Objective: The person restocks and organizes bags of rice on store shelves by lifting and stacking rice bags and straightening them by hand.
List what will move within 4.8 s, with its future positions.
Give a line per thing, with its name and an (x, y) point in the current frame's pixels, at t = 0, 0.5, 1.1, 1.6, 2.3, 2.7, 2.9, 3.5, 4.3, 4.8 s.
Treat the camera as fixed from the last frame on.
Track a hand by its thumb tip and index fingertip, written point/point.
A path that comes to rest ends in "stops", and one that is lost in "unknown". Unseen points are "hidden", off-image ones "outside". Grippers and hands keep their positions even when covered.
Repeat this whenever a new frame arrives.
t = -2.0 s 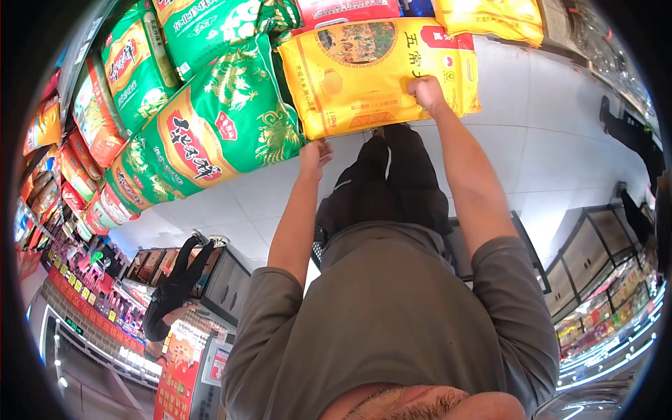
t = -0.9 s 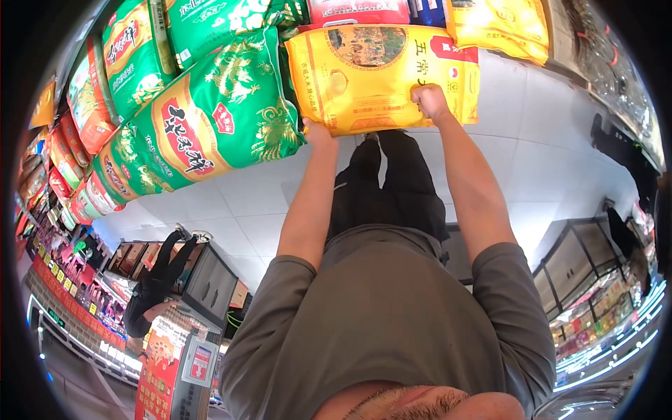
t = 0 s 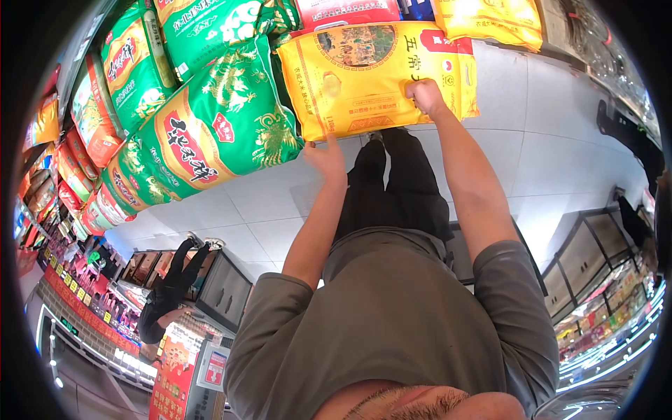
yellow rice bag: (487, 18) (487, 18) (487, 18) (487, 18) outside outside outside outside (425, 4) (389, 32)
left hand: (328, 135)/(316, 135) (344, 101)/(294, 103) (361, 96)/(309, 83) (384, 95)/(349, 47) (384, 95)/(351, 46) (384, 95)/(352, 46) (385, 94)/(352, 44) (385, 96)/(352, 46) (332, 125)/(328, 113) (358, 91)/(367, 93)
right hand: (407, 92)/(408, 97) (406, 91)/(408, 95) (404, 92)/(407, 95) (503, 44)/(486, 43) (511, 21)/(492, 15) (509, 23)/(493, 15) (507, 25)/(495, 22) (496, 30)/(487, 28) (422, 60)/(413, 55) (394, 107)/(380, 99)

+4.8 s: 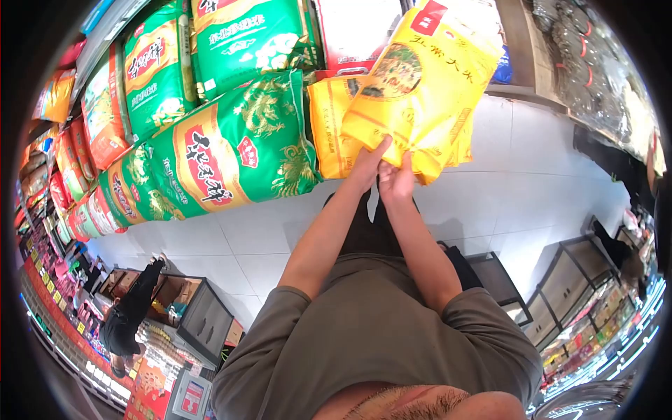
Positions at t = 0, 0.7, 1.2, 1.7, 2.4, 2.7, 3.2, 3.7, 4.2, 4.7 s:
yellow rice bag: (422, 90) (418, 89) (416, 95) (398, 118) (397, 129) (402, 132) (398, 127) (396, 127) (396, 127) (394, 119)
left hand: (384, 136)/(388, 138) (385, 148)/(383, 143) (368, 142)/(377, 137) (311, 122)/(316, 130) (313, 126)/(319, 136) (313, 124)/(325, 137) (319, 137)/(310, 128) (368, 135)/(350, 112) (349, 147)/(322, 134) (339, 185)/(321, 172)
right hand: (410, 152)/(397, 144) (466, 24)/(471, 19) (457, 40)/(463, 36) (470, 110)/(473, 114) (471, 132)/(470, 136) (480, 130)/(475, 131) (479, 127)/(494, 116) (432, 121)/(438, 99) (431, 122)/(439, 100) (434, 149)/(441, 127)

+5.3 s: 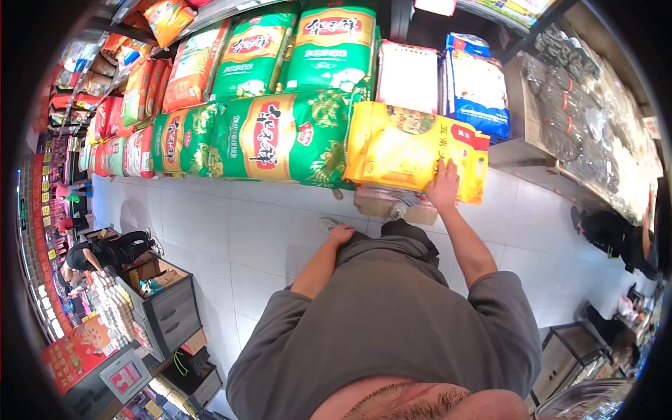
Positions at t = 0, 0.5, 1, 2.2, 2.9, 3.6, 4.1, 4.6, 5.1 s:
left hand: (350, 228)/(350, 226) (280, 246)/(284, 247) (279, 273)/(279, 270) (55, 245)/(44, 246) (119, 210)/(118, 201) (190, 256)/(194, 255) (167, 229)/(171, 229) (155, 216)/(158, 214) (143, 198)/(147, 197)
right hand: (433, 180)/(442, 159) (361, 189)/(378, 163) (340, 188)/(357, 160) (62, 248)/(39, 238) (150, 157)/(150, 139) (206, 170)/(217, 155) (197, 153)/(210, 144) (198, 145)/(209, 144) (188, 151)/(196, 146)

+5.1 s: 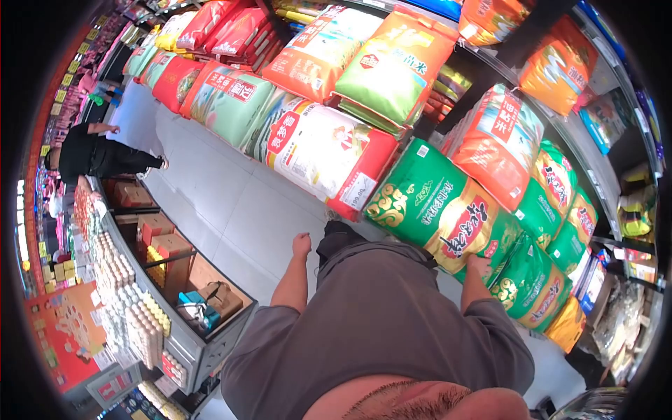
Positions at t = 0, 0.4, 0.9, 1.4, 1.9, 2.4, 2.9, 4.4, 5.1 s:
left hand: (307, 236)/(309, 234) (288, 180)/(285, 169) (286, 170)/(281, 152) (289, 181)/(286, 163) (265, 171)/(275, 151) (228, 152)/(234, 137) (226, 140)/(228, 126) (198, 102)/(202, 91) (201, 103)/(204, 87)
right hand: (475, 256)/(490, 262) (429, 228)/(452, 232) (390, 217)/(413, 212) (387, 231)/(404, 219) (346, 198)/(363, 190) (279, 176)/(292, 164) (281, 178)/(292, 165) (237, 163)/(246, 162) (233, 160)/(238, 160)

